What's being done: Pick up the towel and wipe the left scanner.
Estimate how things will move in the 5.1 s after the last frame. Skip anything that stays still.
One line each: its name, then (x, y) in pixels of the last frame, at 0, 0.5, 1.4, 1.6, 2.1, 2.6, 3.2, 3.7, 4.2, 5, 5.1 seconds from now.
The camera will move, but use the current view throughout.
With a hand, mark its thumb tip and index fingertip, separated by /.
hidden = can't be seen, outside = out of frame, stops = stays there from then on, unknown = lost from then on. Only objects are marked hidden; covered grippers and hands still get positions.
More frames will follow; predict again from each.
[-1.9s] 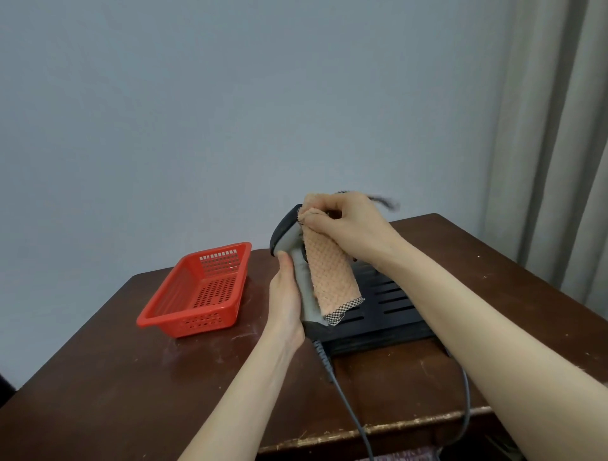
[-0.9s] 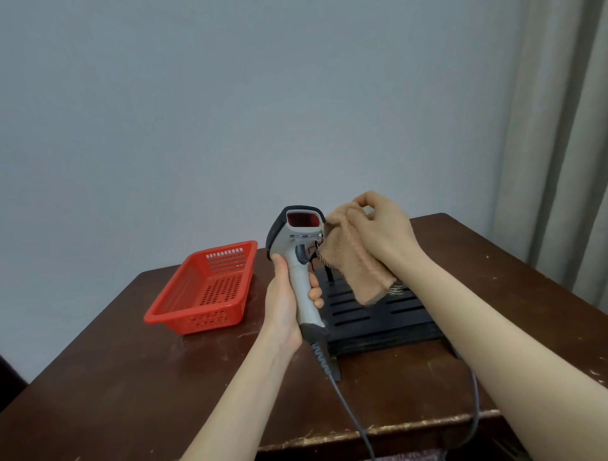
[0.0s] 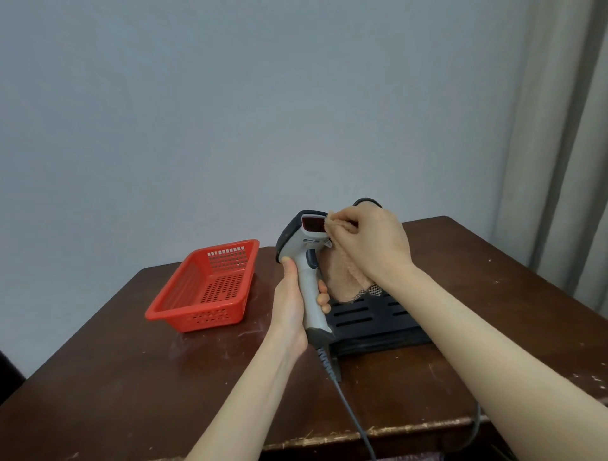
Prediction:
peach towel with checkered trim: (344, 271) (345, 271) (348, 265) (351, 269) (354, 267) (366, 262) (349, 259) (355, 266) (359, 255) (343, 269) (343, 276)
gray corded barcode scanner: (306, 266) (309, 265) (308, 261) (306, 259) (311, 263) (309, 260) (311, 259) (311, 262) (313, 264) (307, 254) (308, 253)
left hand: (289, 252)/(321, 277) (298, 250)/(329, 278) (294, 246)/(327, 267) (292, 244)/(323, 264) (297, 250)/(326, 269) (293, 245)/(324, 271) (298, 244)/(330, 265) (299, 247)/(329, 269) (299, 249)/(328, 271) (291, 241)/(325, 266) (292, 240)/(326, 265)
right hand: (330, 217)/(326, 223) (311, 212)/(307, 216) (336, 215)/(328, 215) (336, 223)/(323, 210) (338, 229)/(330, 228) (361, 218)/(352, 222) (326, 209)/(323, 217) (351, 222)/(333, 224) (365, 211)/(358, 217) (333, 231)/(336, 240) (337, 234)/(336, 241)

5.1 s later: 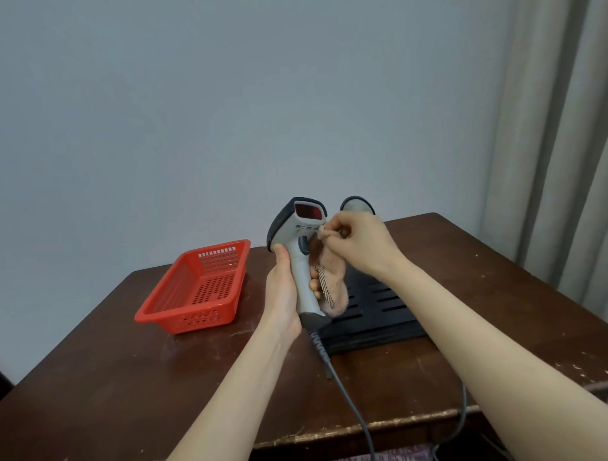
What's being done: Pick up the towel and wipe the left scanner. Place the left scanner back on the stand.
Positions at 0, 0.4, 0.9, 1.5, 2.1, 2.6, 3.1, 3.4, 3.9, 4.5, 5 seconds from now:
peach towel with checkered trim: (331, 274) (338, 269) (346, 257) (349, 212) (373, 221) (435, 215) (427, 282) (415, 268) stops
gray corded barcode scanner: (297, 252) (297, 255) (304, 258) (297, 227) (318, 206) (324, 200) (326, 208) (321, 199) (309, 191) (316, 200) (313, 208)
left hand: (280, 240)/(315, 264) (281, 241)/(316, 264) (291, 242)/(319, 263) (288, 217)/(308, 233) (317, 202)/(324, 206) (320, 204)/(327, 202) (331, 211)/(336, 206) (331, 200)/(334, 197) (306, 200)/(315, 191) (336, 261)/(296, 244) (322, 261)/(312, 259)
right hand: (325, 233)/(324, 240) (322, 231)/(312, 233) (338, 211)/(324, 216) (374, 178)/(361, 169) (383, 176)/(374, 171) (462, 186)/(438, 171) (418, 265)/(417, 267) (368, 187)/(363, 186) (304, 201)/(310, 215) (317, 208)/(329, 220) (314, 217)/(327, 226)

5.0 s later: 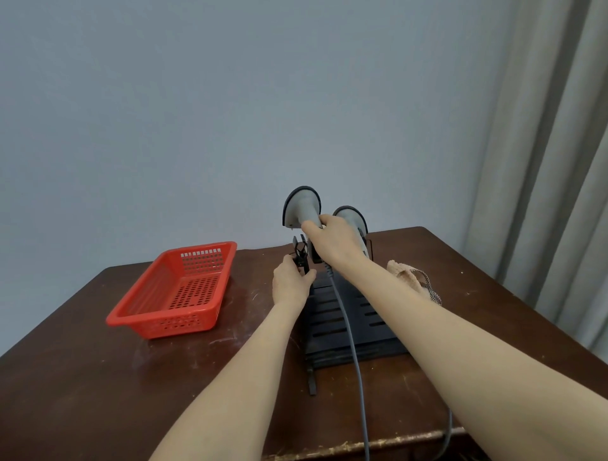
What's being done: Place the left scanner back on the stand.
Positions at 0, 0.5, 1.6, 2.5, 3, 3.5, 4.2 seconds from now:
gray corded barcode scanner: (307, 216) (305, 222) (302, 236) stops
left hand: (311, 270)/(301, 267) (313, 270)/(304, 268) (305, 269)/(303, 265) (299, 228)/(288, 222) (308, 242)/(299, 218) (312, 237)/(298, 219) (301, 232)/(305, 253)
right hand: (307, 226)/(321, 236) (311, 228)/(321, 243) (303, 241)/(308, 249) (330, 212)/(336, 207) (365, 232)/(369, 240) (359, 233)/(363, 241) (351, 222)/(364, 244)

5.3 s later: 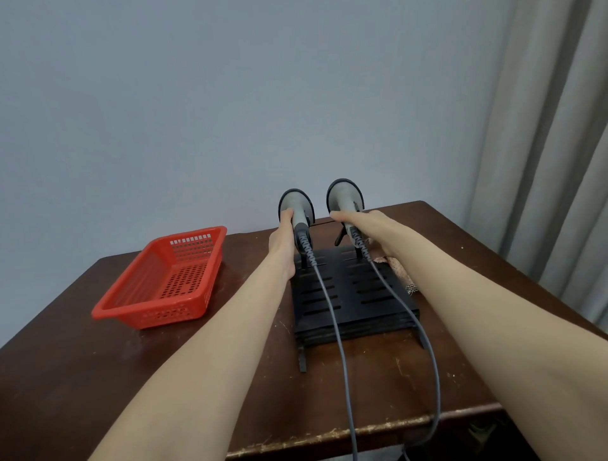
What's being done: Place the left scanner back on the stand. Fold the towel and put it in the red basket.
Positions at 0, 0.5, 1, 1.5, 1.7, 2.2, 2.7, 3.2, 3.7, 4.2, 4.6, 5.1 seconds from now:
peach towel with checkered trim: (400, 273) (400, 273) (400, 273) (400, 273) (400, 273) (400, 273) (400, 273) (400, 273) (400, 273) (400, 273) (415, 261) (442, 220)
gray corded barcode scanner: (298, 214) (298, 214) (299, 207) (297, 204) (298, 203) (298, 202) (296, 202) (296, 200) (292, 207) stops
gray corded barcode scanner: (348, 205) (363, 202) (350, 196) (350, 193) (344, 194) stops
left hand: (293, 205)/(298, 229) (295, 203)/(301, 233) (295, 197)/(298, 224) (298, 199)/(289, 203) (298, 204)/(286, 191) (303, 204)/(289, 193) (301, 201)/(290, 197) (302, 201)/(308, 202) (318, 182)/(312, 167) (373, 177)/(370, 159) (398, 210)/(394, 197) (422, 189)/(398, 200)
right hand: (327, 208)/(345, 226) (352, 204)/(367, 223) (340, 200)/(345, 220) (353, 204)/(352, 197) (349, 206)/(347, 204) (348, 203)/(346, 200) (338, 202)/(355, 179) (333, 212)/(350, 187) (357, 189)/(359, 185) (385, 221)/(385, 212) (397, 253)/(408, 251) (429, 197)/(426, 200)

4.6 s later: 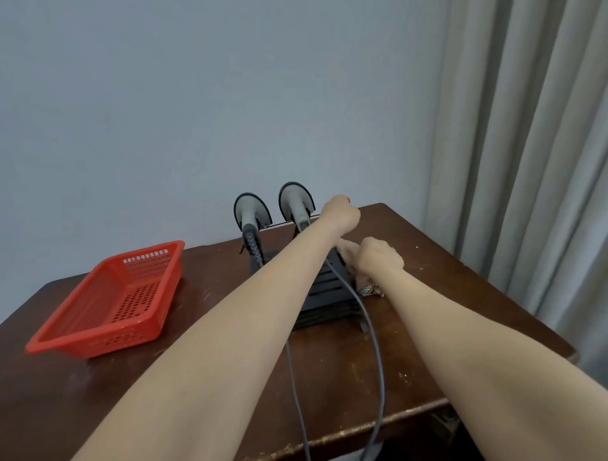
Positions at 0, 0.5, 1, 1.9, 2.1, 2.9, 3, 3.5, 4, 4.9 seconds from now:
peach towel with checkered trim: (359, 266) (370, 228) (400, 234) (391, 265) (399, 261) (395, 260) (393, 257) (396, 258) (379, 252) (377, 227)
left hand: (348, 215)/(345, 202) (368, 194)/(350, 205) (383, 200)/(384, 207) (410, 213)/(404, 215) (377, 232)/(361, 226) (359, 227)/(354, 207) (352, 215)/(341, 190) (356, 204)/(355, 199) (333, 192)/(340, 187) (342, 185)/(337, 195)
right hand: (353, 256)/(364, 254) (377, 201)/(374, 204) (403, 221)/(402, 217) (399, 213)/(404, 219) (422, 206)/(414, 215) (426, 239)/(428, 235) (430, 251)/(424, 235) (425, 231)/(436, 236) (424, 229)/(426, 228) (416, 206)/(419, 216)

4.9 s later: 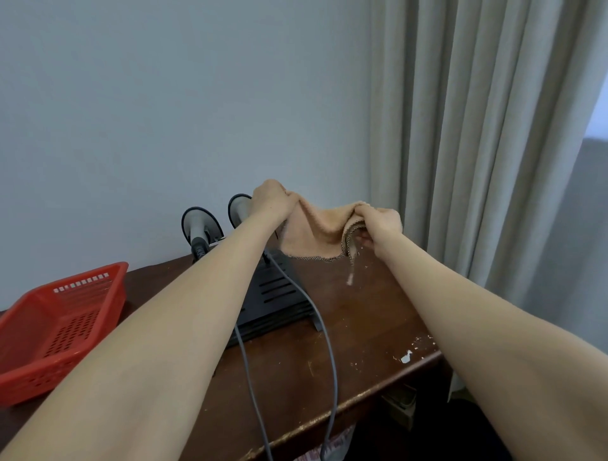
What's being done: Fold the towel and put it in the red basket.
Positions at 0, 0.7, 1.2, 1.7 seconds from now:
peach towel with checkered trim: (318, 230) (272, 202) (120, 236) (68, 296)
left hand: (288, 195)/(283, 204) (256, 171)/(245, 178) (103, 214)/(105, 226) (34, 281)/(35, 279)
right hand: (354, 210)/(357, 219) (285, 181)/(279, 181) (132, 223)/(141, 197) (87, 284)/(81, 279)

